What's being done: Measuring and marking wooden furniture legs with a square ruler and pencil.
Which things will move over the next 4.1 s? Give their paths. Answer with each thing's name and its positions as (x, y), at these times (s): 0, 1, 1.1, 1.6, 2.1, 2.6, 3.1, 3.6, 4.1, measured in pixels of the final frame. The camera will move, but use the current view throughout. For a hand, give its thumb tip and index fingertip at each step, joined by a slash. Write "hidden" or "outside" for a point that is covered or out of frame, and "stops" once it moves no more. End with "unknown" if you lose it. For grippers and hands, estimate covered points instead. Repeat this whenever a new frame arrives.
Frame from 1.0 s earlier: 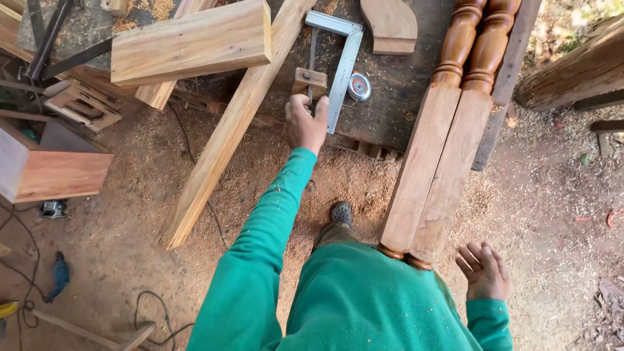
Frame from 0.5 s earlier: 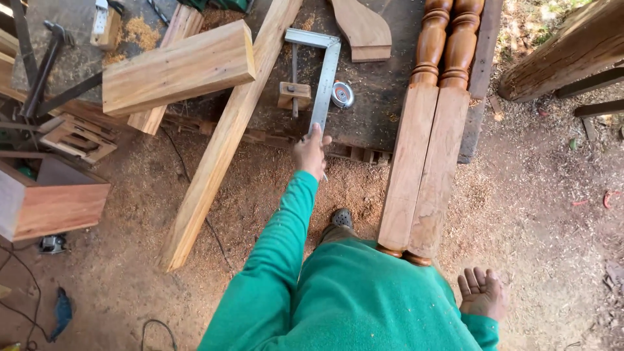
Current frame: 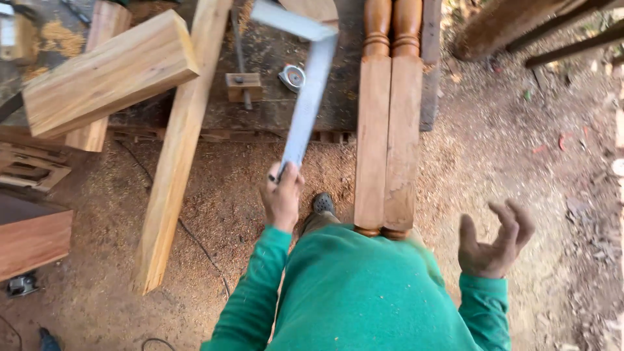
metal try square: (316, 73) (422, 198) (420, 195) (413, 190) stops
white pen with black end: (280, 174) (317, 204) (321, 192) (335, 188) stops
left hand: (291, 166)/(297, 170) (289, 189)/(330, 198) (317, 188)/(329, 181) (344, 179)/(352, 177) stops
right hand: (468, 214)/(491, 204) (438, 194)/(434, 198) (435, 192)/(432, 200) (426, 186)/(417, 187) stops

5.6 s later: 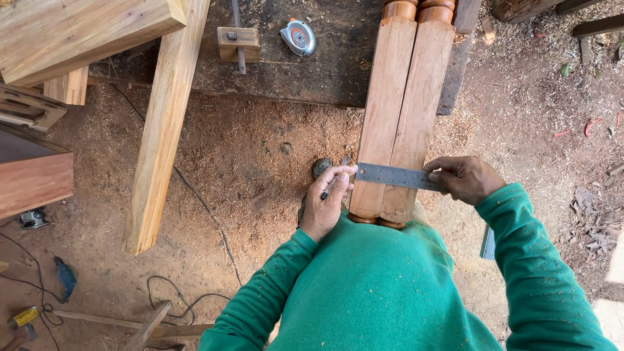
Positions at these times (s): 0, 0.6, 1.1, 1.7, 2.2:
white pen with black end: (334, 179) (344, 173) (354, 164) (352, 161) (348, 157)
left hand: (344, 174)/(354, 170) (358, 170)/(362, 165) (364, 167)/(366, 163) (363, 165)/(367, 161) (362, 162)/(364, 157)

